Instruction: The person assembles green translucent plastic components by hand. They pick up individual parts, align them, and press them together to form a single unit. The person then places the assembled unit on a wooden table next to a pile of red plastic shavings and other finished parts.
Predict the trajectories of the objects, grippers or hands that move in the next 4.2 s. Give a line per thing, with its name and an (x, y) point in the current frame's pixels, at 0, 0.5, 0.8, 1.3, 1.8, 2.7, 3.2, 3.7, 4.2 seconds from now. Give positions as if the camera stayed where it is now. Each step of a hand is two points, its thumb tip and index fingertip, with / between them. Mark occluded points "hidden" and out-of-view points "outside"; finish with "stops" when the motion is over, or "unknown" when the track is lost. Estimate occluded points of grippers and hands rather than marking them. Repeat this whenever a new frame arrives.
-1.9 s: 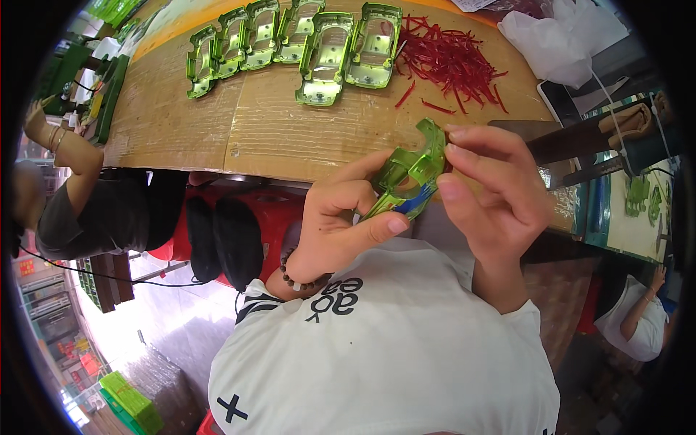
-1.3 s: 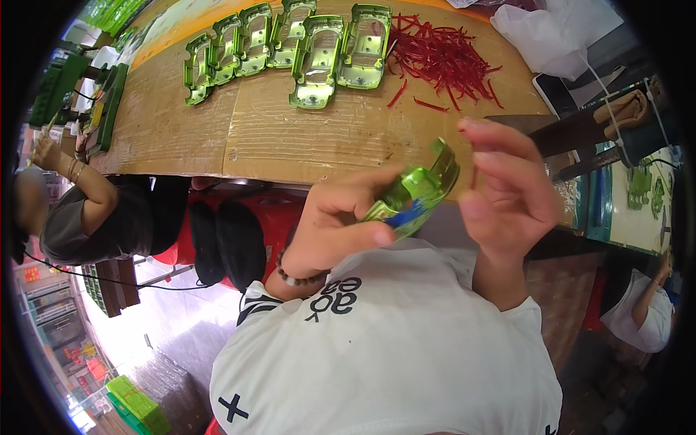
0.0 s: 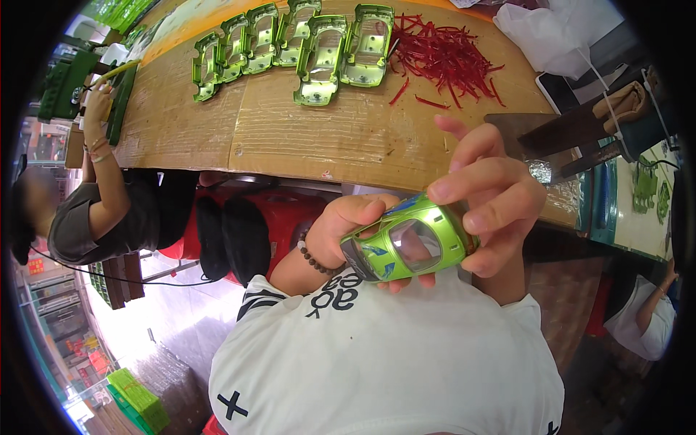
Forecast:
green toy car shell: (408, 239) (409, 258) (407, 263) (417, 196) (504, 247) (563, 223) (570, 219) (564, 228) (569, 232)
thin red plastic strip: (472, 231) (459, 248) hidden hidden hidden hidden hidden hidden hidden
left hand: (366, 193)/(428, 236) (371, 216)/(381, 246) (349, 242)/(384, 252) (403, 225)/(375, 231) (450, 315)/(475, 215) (514, 244)/(531, 165) (516, 251)/(544, 175) (515, 214)/(530, 157) (518, 226)/(539, 164)
right hand: (463, 274)/(467, 233) (463, 291)/(461, 263) (467, 290)/(466, 272) (439, 225)/(467, 181) (530, 211)/(504, 185) (569, 194)/(539, 171) (568, 197)/(552, 175) (579, 194)/(562, 170) (582, 202)/(562, 174)

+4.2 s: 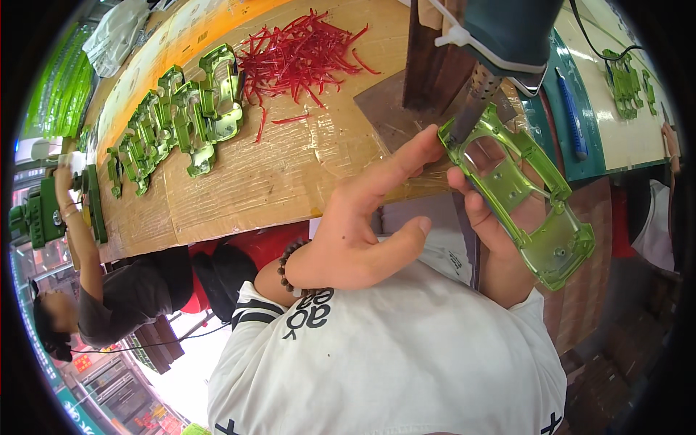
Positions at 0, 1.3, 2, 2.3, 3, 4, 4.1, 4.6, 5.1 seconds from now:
green toy car shell: (515, 196) (620, 80) hidden hidden hidden hidden hidden hidden hidden
green toy car shell: (223, 92) (222, 74) (201, 115) (180, 138) (219, 182) (245, 279) (247, 283) (293, 214) (407, 253)
thin red plastic strip: (290, 120) (290, 120) (280, 123) (276, 125) (214, 143) (285, 267) (281, 268) hidden hidden
left hand: (419, 222)/(428, 130) (250, 88)/(209, 81) (211, 126)/(206, 132) (185, 153)/(190, 146) (234, 206)/(227, 213) (228, 251)/(257, 259) (234, 251)/(257, 258) (313, 252)/(289, 234) (400, 329)/(389, 256)
right hand: (527, 145)/(476, 124) (622, 65)/(624, 55) (307, 122)/(301, 121) (293, 121)/(285, 119) (239, 139)/(197, 142) (313, 309)/(260, 287) (306, 304)/(259, 285) (316, 243)/(312, 193) (421, 195)/(383, 175)

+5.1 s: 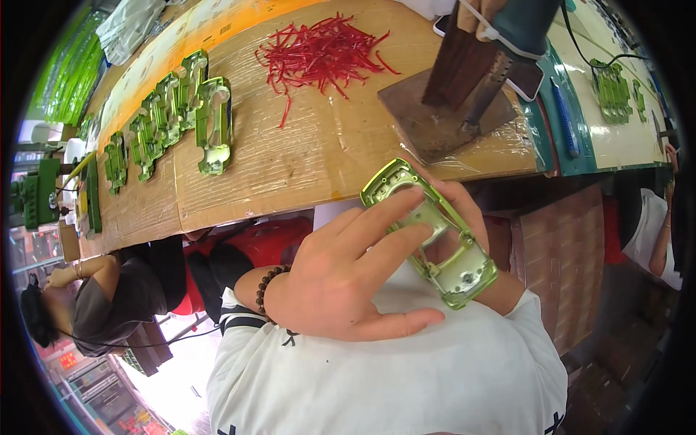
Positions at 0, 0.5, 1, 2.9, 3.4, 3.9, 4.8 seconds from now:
green toy car shell: (428, 232) (495, 176) (505, 181) (516, 179) (516, 177) (516, 180) (605, 141)
left hand: (424, 305)/(416, 230) (437, 190)/(421, 117) (446, 205)/(427, 123) (447, 217)/(447, 129) (453, 215)/(450, 127) (452, 215)/(449, 128) (379, 207)/(359, 139)
right hand: (441, 178)/(406, 160) (496, 125)/(456, 122) (494, 124)/(447, 133) (517, 119)/(490, 116) (521, 120)/(494, 117) (519, 119)/(488, 116) (624, 124)/(609, 100)

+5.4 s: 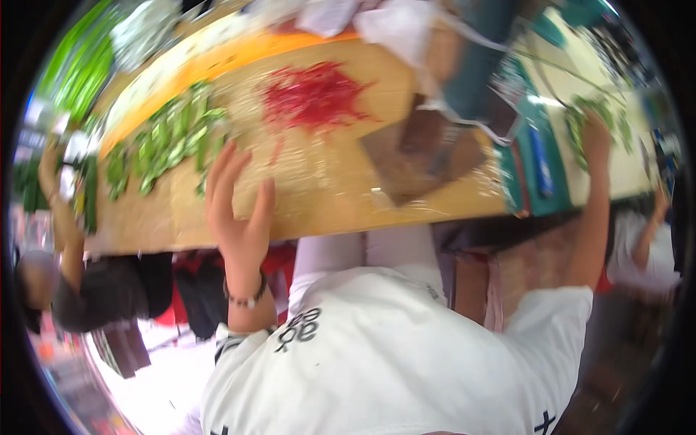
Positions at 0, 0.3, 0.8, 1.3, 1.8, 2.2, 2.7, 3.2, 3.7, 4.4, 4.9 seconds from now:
green toy car shell: (213, 147) (218, 149) (207, 183) (207, 225) (260, 230) (255, 235) (256, 235) (244, 242) (245, 242) (240, 236) (238, 236)
thin red plastic strip: (276, 150) (276, 150) (271, 172) (265, 204) (277, 199) (274, 215) (276, 212) (281, 223) (281, 219) (270, 219) (272, 220)
left hand: (265, 183)/(245, 152) (244, 163)/(224, 145) (233, 193)/(214, 187) (248, 246)/(237, 236) (297, 260)/(277, 249) (295, 267)/(282, 254) (295, 270)/(279, 253) (293, 280)/(276, 244) (295, 280)/(279, 243) (286, 269)/(270, 215) (289, 271)/(272, 235)
right hand: (586, 119)/(585, 109) (496, 286)/(492, 270) (286, 160)/(278, 151) (274, 211)/(254, 186) (280, 205)/(271, 164) (281, 213)/(272, 186) (283, 242)/(273, 194) (281, 251)/(275, 205) (286, 245)/(282, 205) (275, 248)/(263, 204) (280, 241)/(272, 207)

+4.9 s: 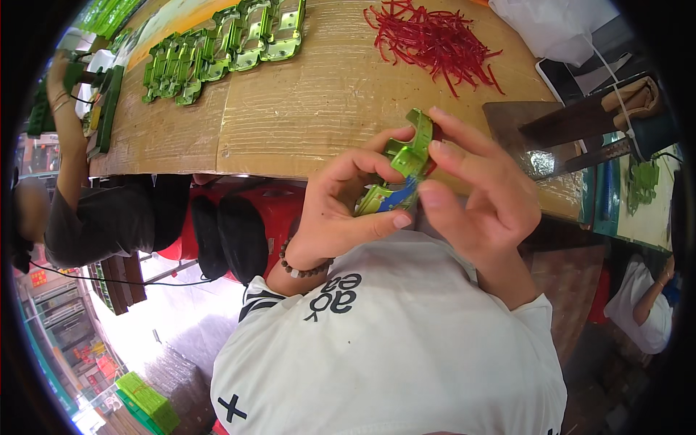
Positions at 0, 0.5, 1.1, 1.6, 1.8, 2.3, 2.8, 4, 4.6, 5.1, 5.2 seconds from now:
green toy car shell: (398, 169) (405, 219) (390, 250) (392, 255) (394, 207) (410, 181) (402, 266) (402, 215) (502, 223) (556, 210) (558, 212)
thin red plastic strip: (431, 161) (464, 203) (462, 237) (458, 244) (462, 244) (473, 244) (483, 243) (447, 178) hidden hidden hidden
left hand: (407, 226)/(396, 177) (349, 234)/(423, 215) (340, 225)/(435, 243) (354, 247)/(434, 246) (391, 241)/(408, 190) (421, 223)/(398, 164) (348, 261)/(433, 246) (371, 232)/(417, 193) (403, 301)/(431, 180) (510, 208)/(510, 139) (509, 213)/(512, 143)
right hand: (419, 188)/(437, 145) (468, 250)/(477, 174) (455, 290)/(444, 239) (449, 281)/(452, 241) (427, 227)/(450, 188) (446, 195)/(461, 153) (475, 278)/(493, 240) (439, 251)/(458, 196) (523, 187)/(492, 159) (561, 175)/(530, 155) (560, 173)/(529, 156)

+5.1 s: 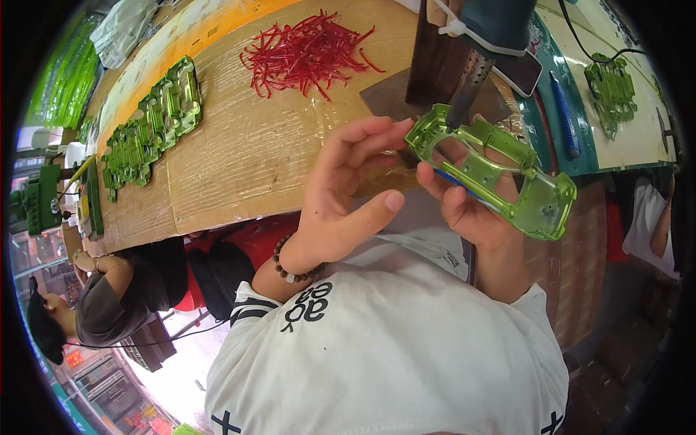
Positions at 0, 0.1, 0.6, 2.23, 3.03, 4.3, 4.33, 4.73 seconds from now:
green toy car shell: (489, 172) (493, 174) (504, 175) (510, 178) (520, 201) (613, 85) (614, 88) hidden
left hand: (398, 197)/(384, 121) (397, 203)/(385, 125) (401, 227)/(397, 133) (426, 215)/(422, 116) (384, 201)/(371, 107) (220, 157)/(201, 137) (207, 154)/(188, 139) (220, 107)/(199, 95)
right hand: (487, 129)/(431, 124) (485, 127)/(428, 126) (488, 125)/(430, 124) (512, 116)/(473, 122) (562, 160)/(496, 145) (621, 83)/(626, 81) (620, 83)/(625, 82) (362, 210)/(366, 198)

